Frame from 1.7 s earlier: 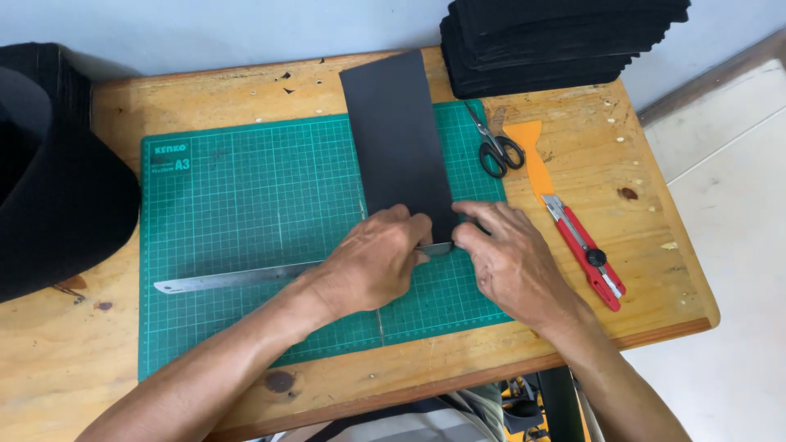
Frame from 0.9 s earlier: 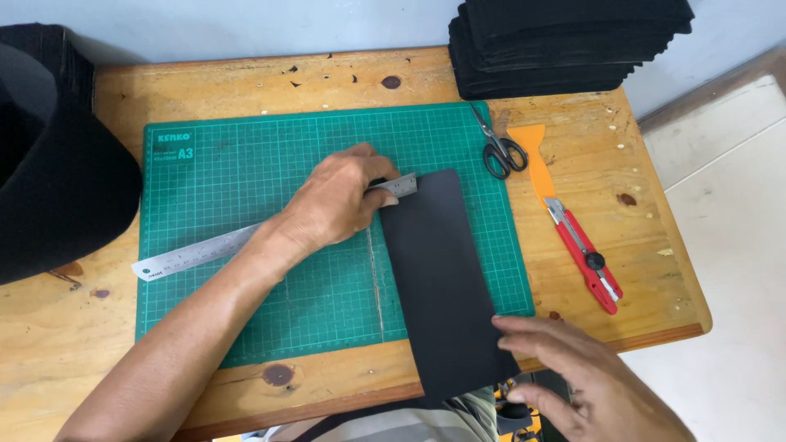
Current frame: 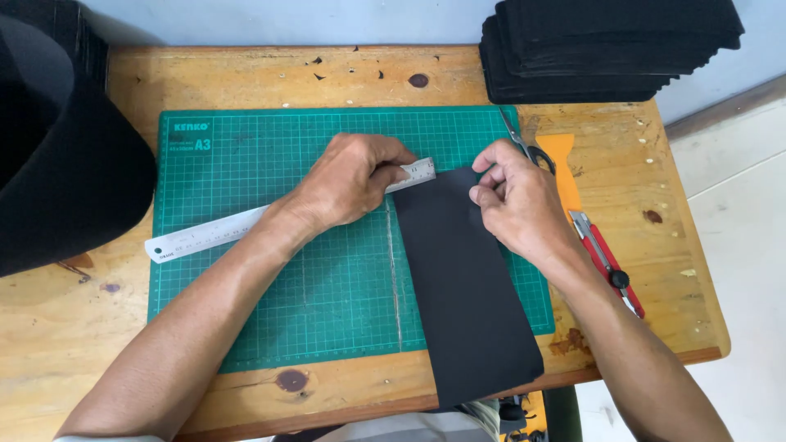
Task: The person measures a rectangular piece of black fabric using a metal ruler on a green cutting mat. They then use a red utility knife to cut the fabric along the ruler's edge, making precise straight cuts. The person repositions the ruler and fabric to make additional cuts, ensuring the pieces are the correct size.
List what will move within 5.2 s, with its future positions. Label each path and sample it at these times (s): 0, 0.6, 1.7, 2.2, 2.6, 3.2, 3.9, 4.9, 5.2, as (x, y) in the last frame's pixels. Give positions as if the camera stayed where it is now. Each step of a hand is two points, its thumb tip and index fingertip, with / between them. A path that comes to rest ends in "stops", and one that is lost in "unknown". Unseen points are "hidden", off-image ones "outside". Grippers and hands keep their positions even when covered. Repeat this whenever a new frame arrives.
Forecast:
metal ruler: (295, 209) (316, 198) stops
left hand: (402, 170)/(415, 165) (420, 165)/(430, 158) (369, 194)/(382, 175) (369, 192)/(382, 175) (366, 191)/(381, 175) (369, 194)/(379, 176) (369, 195)/(382, 178) stops
right hand: (479, 192)/(476, 172) (473, 191)/(468, 168) (472, 190)/(446, 171) (473, 188)/(448, 171) (472, 188)/(448, 172) (469, 190)/(461, 160) (472, 188)/(452, 169) (471, 190)/(454, 170) (470, 188)/(467, 152)

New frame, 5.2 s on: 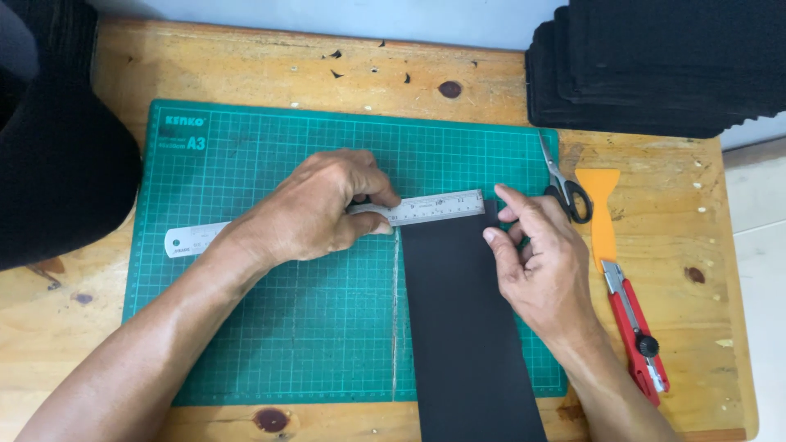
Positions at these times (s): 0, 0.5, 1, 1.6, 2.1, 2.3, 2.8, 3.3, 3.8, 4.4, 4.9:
right hand: (494, 227)/(496, 187) (496, 227)/(478, 209) (490, 228)/(477, 205) (490, 225)/(474, 210) (494, 227)/(490, 196) (491, 227)/(493, 193) (493, 226)/(476, 214) (487, 228)/(471, 213) (487, 228)/(471, 215) (492, 227)/(484, 202) (486, 227)/(468, 213)

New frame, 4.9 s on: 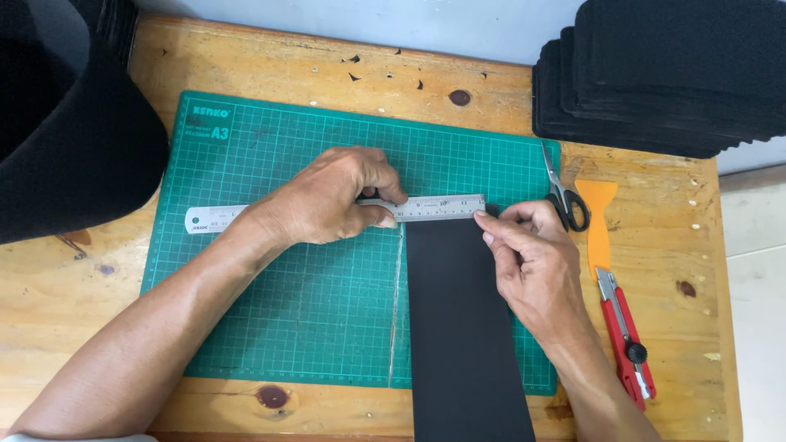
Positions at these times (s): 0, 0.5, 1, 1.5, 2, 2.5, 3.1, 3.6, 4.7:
red utility knife: (625, 336) (625, 336) (625, 336) (619, 330) (715, 263) (616, 93) (546, 102) (532, 124) (528, 128)
left hand: (386, 220)/(406, 209) (402, 199)/(432, 200) (440, 219)/(461, 234) (446, 235)/(471, 220) (466, 255)/(468, 222) (463, 257)/(467, 225) (465, 255)/(480, 219) (469, 254)/(483, 217) (472, 254)/(486, 215)
right hand: (486, 229)/(470, 215) (488, 230)/(470, 215) (489, 231)/(475, 213) (603, 320)/(618, 321) (715, 278)/(735, 254) (685, 123)/(605, 97) (519, 163)/(512, 103) (496, 177)/(499, 124) (491, 179)/(498, 131)

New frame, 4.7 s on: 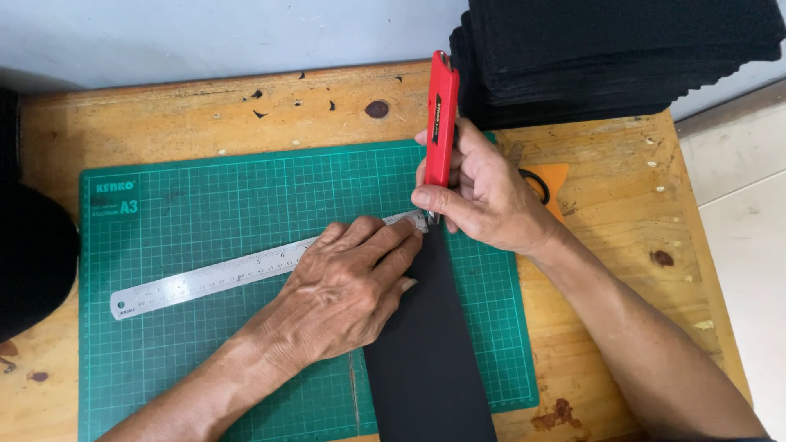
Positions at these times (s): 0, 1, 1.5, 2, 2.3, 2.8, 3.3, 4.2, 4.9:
red utility knife: (440, 133) (422, 138) (420, 136) (430, 125) (427, 135) (423, 140) stops
right hand: (415, 195)/(415, 139) (404, 214)/(414, 168) (403, 209)/(414, 165) (405, 190)/(413, 153) (409, 204)/(416, 162) (408, 214)/(413, 167) (405, 218)/(413, 169) (411, 214)/(418, 168) (407, 221)/(417, 173)

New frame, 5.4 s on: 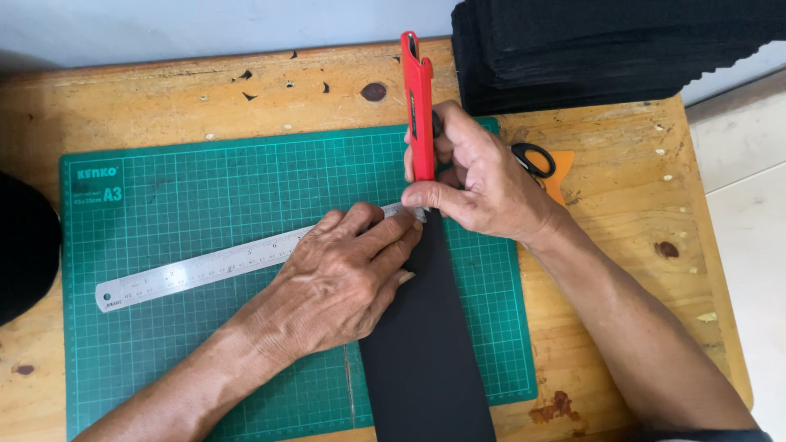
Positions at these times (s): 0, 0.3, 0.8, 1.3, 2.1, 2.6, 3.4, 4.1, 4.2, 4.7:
black rectangular fabric piece: (418, 338) (418, 338) (418, 338) (418, 338) (418, 338) (395, 294) (347, 261) (342, 273) stops
metal ruler: (262, 254) (262, 254) (262, 254) (262, 254) (263, 253) (225, 222) (350, 284) (366, 305) (366, 311) (370, 315)
red utility knife: (419, 119) (414, 114) (401, 119) (409, 121) stops
left hand: (411, 272)/(418, 225) (411, 273)/(419, 224) (409, 273)/(417, 222) (409, 277)/(417, 225) (347, 247)/(341, 215) (281, 197)/(280, 180) (326, 233)/(319, 179) (367, 262)/(345, 179) (371, 267)/(343, 184) (372, 277)/(357, 182)
right hand: (401, 199)/(413, 152) (395, 191)/(409, 147) (407, 169)/(418, 112) (437, 231)/(437, 220) (464, 333)/(469, 293) (445, 297)/(453, 281) (394, 277)/(394, 259) (363, 387)/(377, 319) (361, 400)/(378, 335) outside/(370, 407)

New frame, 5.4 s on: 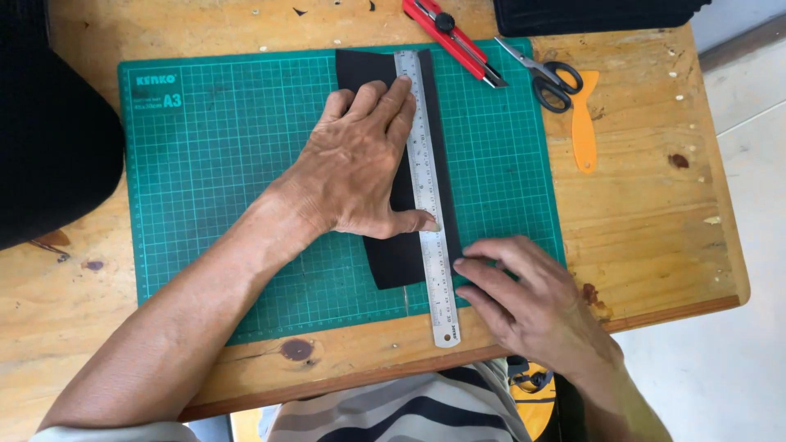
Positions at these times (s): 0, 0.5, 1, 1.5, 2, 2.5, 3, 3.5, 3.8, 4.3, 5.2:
metal ruler: (426, 196) (425, 187) stops
left hand: (433, 230)/(412, 99) (437, 233)/(415, 94) (434, 235)/(423, 111) (436, 237)/(421, 109) (437, 249)/(422, 108) (429, 243)/(418, 133) (430, 221)/(416, 123) (428, 223)/(409, 121) (427, 221)/(409, 127) (429, 221)/(408, 133) (429, 233)/(409, 126)
right hand: (459, 290)/(457, 265) (452, 260)/(457, 257) (457, 253)/(456, 259) (458, 264)/(452, 257) (453, 259)/(455, 255) (452, 257)/(454, 256) (441, 242)/(443, 235) (433, 54)/(423, 29) (434, 55)/(413, 41) (428, 60)/(413, 45) (458, 282)/(453, 248)

